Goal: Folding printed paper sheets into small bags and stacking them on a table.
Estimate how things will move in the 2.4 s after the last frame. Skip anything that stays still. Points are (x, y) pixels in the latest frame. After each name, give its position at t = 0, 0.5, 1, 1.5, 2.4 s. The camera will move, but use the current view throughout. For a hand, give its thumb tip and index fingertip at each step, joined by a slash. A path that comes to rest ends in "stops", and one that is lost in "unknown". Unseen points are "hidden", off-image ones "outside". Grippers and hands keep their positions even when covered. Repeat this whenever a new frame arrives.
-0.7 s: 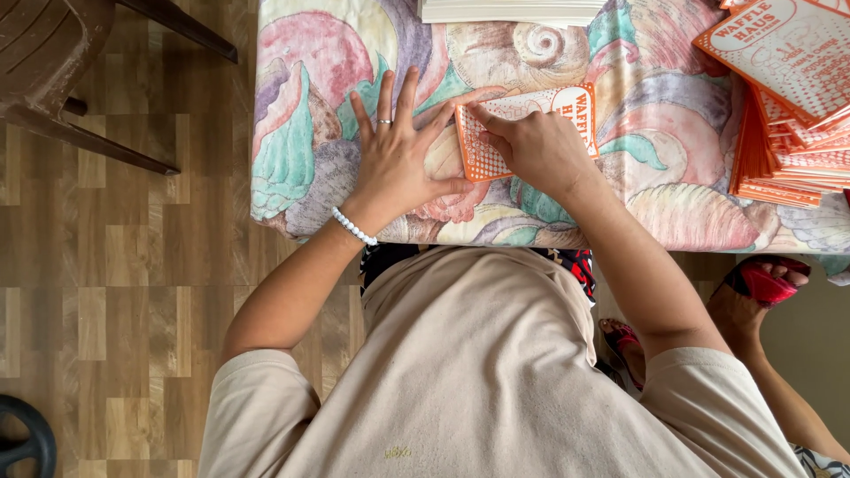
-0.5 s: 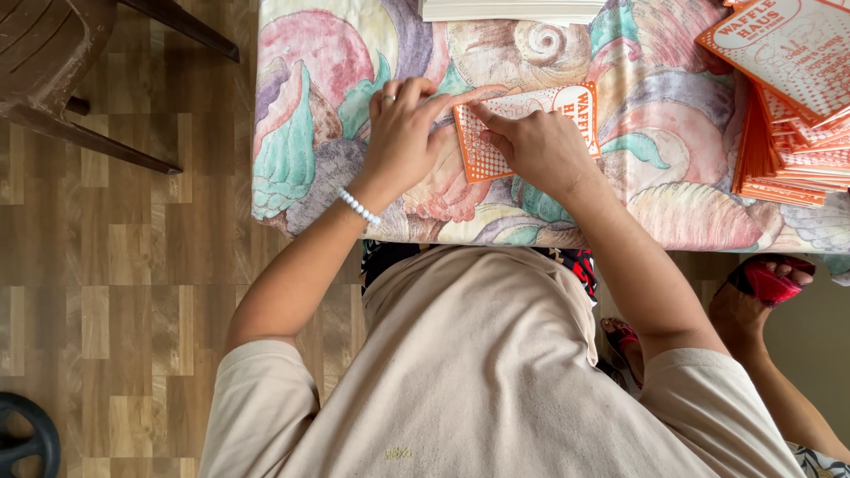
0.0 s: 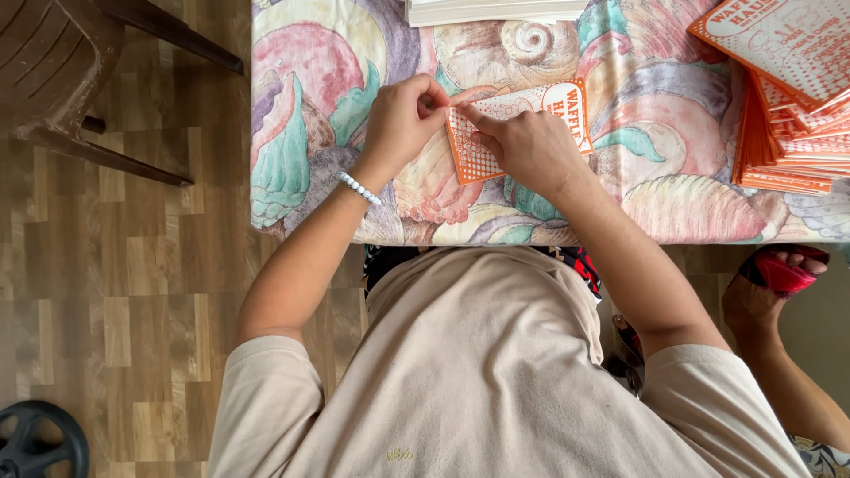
left hand: (445, 111)/(447, 109) (442, 110)/(455, 97) (419, 99)/(439, 89) (470, 173)/(457, 130) (470, 189)/(456, 127)

